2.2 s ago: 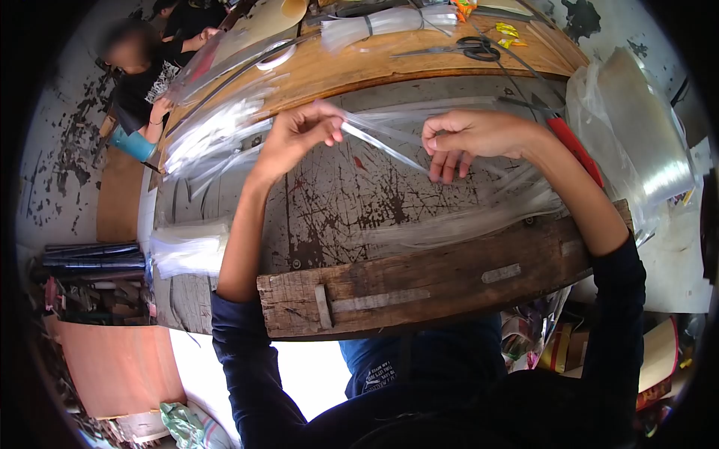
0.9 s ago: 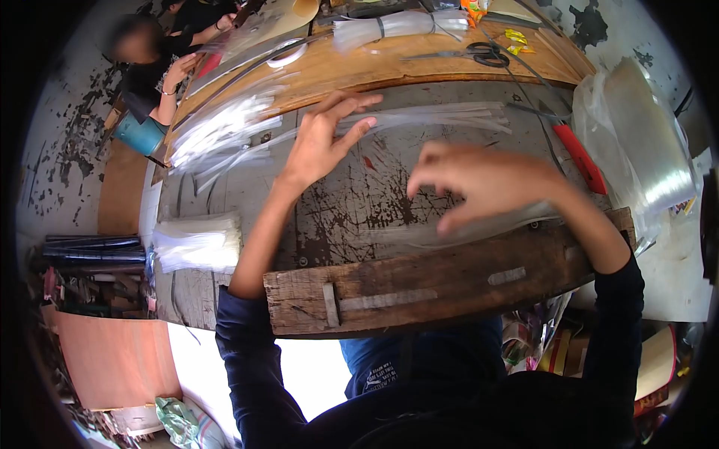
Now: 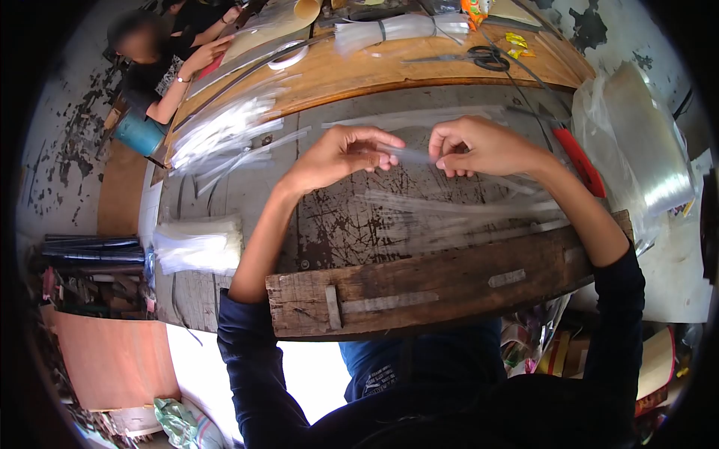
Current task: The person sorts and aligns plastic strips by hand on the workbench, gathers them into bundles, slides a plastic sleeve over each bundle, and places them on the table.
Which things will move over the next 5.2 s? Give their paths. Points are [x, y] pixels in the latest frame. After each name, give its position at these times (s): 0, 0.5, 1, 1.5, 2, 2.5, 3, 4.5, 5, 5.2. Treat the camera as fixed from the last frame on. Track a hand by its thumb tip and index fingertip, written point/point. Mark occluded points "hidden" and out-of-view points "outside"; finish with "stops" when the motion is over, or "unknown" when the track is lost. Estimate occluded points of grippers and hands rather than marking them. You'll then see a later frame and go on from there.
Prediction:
clear plastic strip: [427, 161] [410, 119] hidden hidden hidden hidden hidden hidden hidden hidden
clear plastic strip: hidden hidden hidden [421, 177] [419, 166] [415, 156] [414, 112] hidden hidden hidden
clear plastic strip: hidden hidden hidden hidden hidden hidden hidden [423, 178] [417, 167] [416, 154]
left hand: [384, 160]/[403, 147] [345, 114]/[351, 112] [329, 119]/[332, 105] [393, 183]/[411, 167] [394, 167]/[400, 158] [382, 147]/[384, 144] [335, 121]/[336, 112] [388, 180]/[399, 165] [395, 169]/[406, 154] [387, 156]/[401, 137]
right hand: [439, 161]/[442, 163] [436, 129]/[450, 129] [447, 191]/[442, 172] [432, 178]/[433, 178] [426, 171]/[425, 163] [424, 173]/[422, 164] [466, 109]/[458, 102] [437, 183]/[443, 183] [430, 167]/[434, 176] [431, 158]/[431, 169]

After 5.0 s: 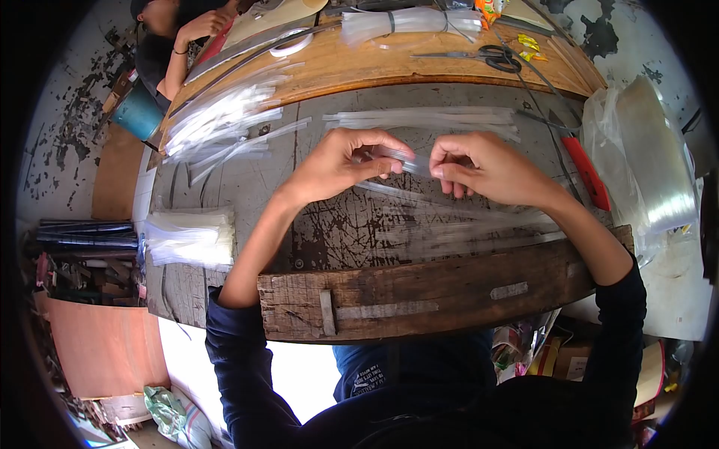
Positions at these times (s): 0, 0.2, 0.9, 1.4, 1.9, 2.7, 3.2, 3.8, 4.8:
clear plastic strip: [422, 168] [422, 154] [420, 116] hidden hidden hidden hidden hidden hidden
clear plastic strip: hidden hidden hidden [426, 197] [427, 174] [423, 149] [418, 116] hidden hidden
clear plastic strip: hidden hidden hidden hidden hidden hidden hidden [428, 178] [411, 101]
left hand: [399, 169]/[411, 153] [392, 155]/[407, 135] [339, 120]/[349, 105] [388, 163]/[405, 154] [389, 167]/[406, 150] [364, 126]/[370, 128] [337, 112]/[343, 98] [401, 186]/[418, 167] [323, 102]/[329, 90]
right hand: [436, 170]/[439, 178] [438, 160]/[437, 170] [479, 121]/[477, 116] [443, 211]/[432, 193] [445, 189]/[452, 187] [450, 170]/[451, 175] [460, 210]/[451, 189] [447, 185]/[450, 177] [480, 118]/[470, 123]

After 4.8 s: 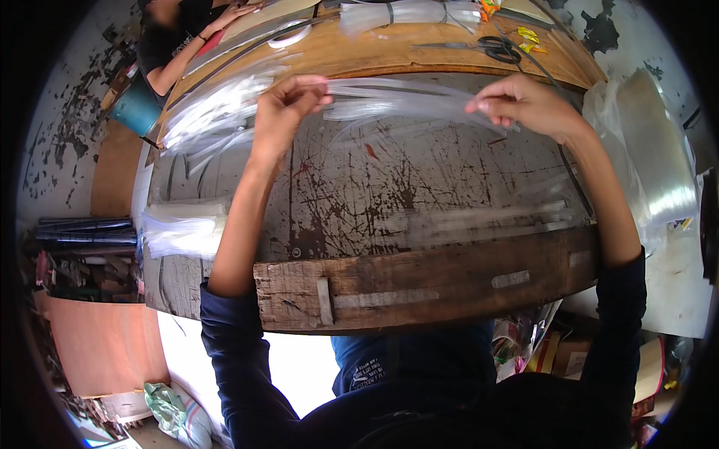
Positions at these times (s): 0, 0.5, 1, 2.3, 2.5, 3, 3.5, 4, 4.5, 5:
clear plastic strip: [410, 89] [431, 105] hidden hidden hidden hidden hidden hidden hidden hidden
clear plastic strip: hidden hidden [428, 170] [419, 164] [414, 151] [404, 100] hidden hidden hidden hidden
clear plastic strip: hidden hidden hidden hidden hidden hidden hidden [421, 161] [410, 112] [430, 109]
left hand: [322, 90]/[327, 78] [360, 120]/[368, 106] [394, 165]/[407, 151] [384, 149]/[390, 143] [384, 141]/[388, 136] [303, 84]/[309, 85] [341, 106]/[344, 90] [388, 163]/[402, 153] [313, 88]/[326, 85] [340, 101]/[344, 92]
right hand: [480, 106]/[470, 111] [454, 228]/[441, 207] [450, 177]/[449, 176] [442, 179]/[442, 177] [441, 180]/[434, 170] [473, 116]/[477, 133] [437, 197]/[428, 165] [439, 172]/[437, 167] [470, 173]/[475, 170] [520, 127]/[532, 127]

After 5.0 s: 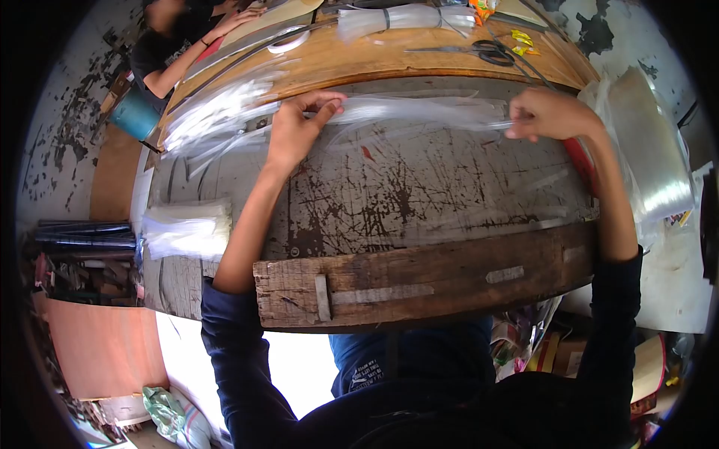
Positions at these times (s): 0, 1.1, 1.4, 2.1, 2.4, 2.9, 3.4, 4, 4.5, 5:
clear plastic strip: hidden [431, 172] [449, 199] [420, 139] [417, 111] hidden hidden hidden hidden hidden
clear plastic strip: hidden hidden hidden hidden hidden [429, 186] [429, 175] [424, 177] [419, 158] [414, 108]
left hand: [337, 105]/[341, 97] [397, 186]/[414, 160] [396, 186]/[411, 164] [374, 146]/[397, 130] [351, 125]/[358, 106] [364, 127]/[367, 100] [389, 189]/[404, 166] [391, 179]/[400, 175] [400, 162]/[398, 142] [356, 109]/[358, 100]
right hand: [512, 127]/[525, 128] [466, 189]/[468, 181] [475, 227]/[472, 213] [452, 157]/[447, 160] [475, 108]/[467, 87] [464, 202]/[450, 184] [448, 179]/[455, 175] [442, 174]/[439, 174] [433, 161]/[433, 161] [454, 125]/[455, 125]

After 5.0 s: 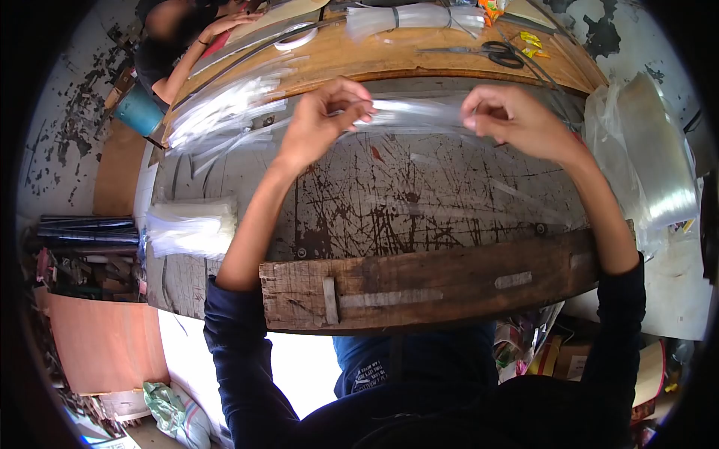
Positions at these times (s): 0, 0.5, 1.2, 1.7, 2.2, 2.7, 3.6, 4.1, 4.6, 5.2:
clear plastic strip: hidden [450, 171] [429, 139] hidden hidden hidden hidden hidden hidden hidden
clear plastic strip: hidden hidden [438, 211] [438, 211] [437, 205] [429, 185] [407, 106] hidden hidden hidden
left hand: [366, 109]/[368, 100] [388, 131]/[393, 112] [401, 149]/[415, 139] [387, 129]/[398, 112] [405, 202]/[424, 182] [410, 199]/[422, 181] [296, 100]/[302, 85] [352, 109]/[351, 98] [341, 107]/[333, 91] [341, 100]/[334, 93]
right hand: [465, 127]/[466, 127] [465, 182]/[461, 166] [445, 160]/[456, 157] [466, 191]/[469, 169] [457, 217]/[452, 203] [453, 185]/[446, 169] [465, 122]/[466, 102] [388, 120]/[387, 97] [242, 101]/[232, 74] [238, 98]/[233, 83]

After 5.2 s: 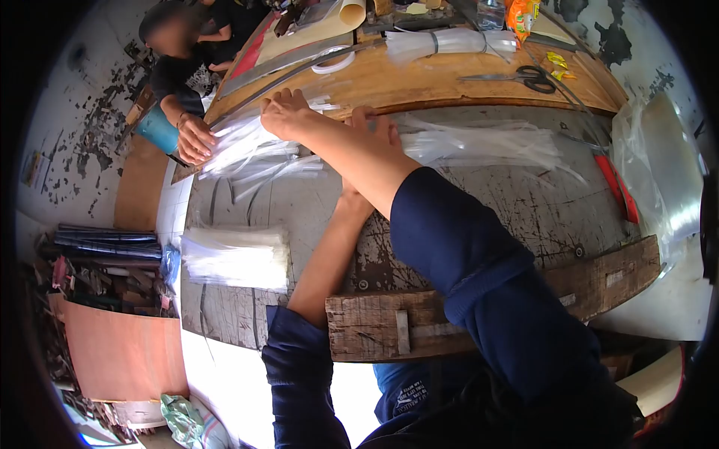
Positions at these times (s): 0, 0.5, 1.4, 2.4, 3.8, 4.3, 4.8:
bunch of clear plastic strips: [249, 132] [246, 126] [253, 117] [518, 237] [536, 248] stops
clear plastic strip: hidden hidden hidden hidden [472, 201] [504, 205] [508, 210]
left hand: [395, 130]/[386, 123] [394, 131]/[387, 125] [385, 135]/[374, 119] [390, 132]/[396, 116] [450, 166]/[454, 128] [434, 158]/[449, 134] [472, 224]/[494, 191]
right hand: [279, 122]/[272, 105] [256, 110]/[259, 106] [274, 92]/[275, 76] [603, 227]/[579, 201] [540, 192]/[538, 193] [526, 206]/[532, 203] [526, 215]/[531, 210]

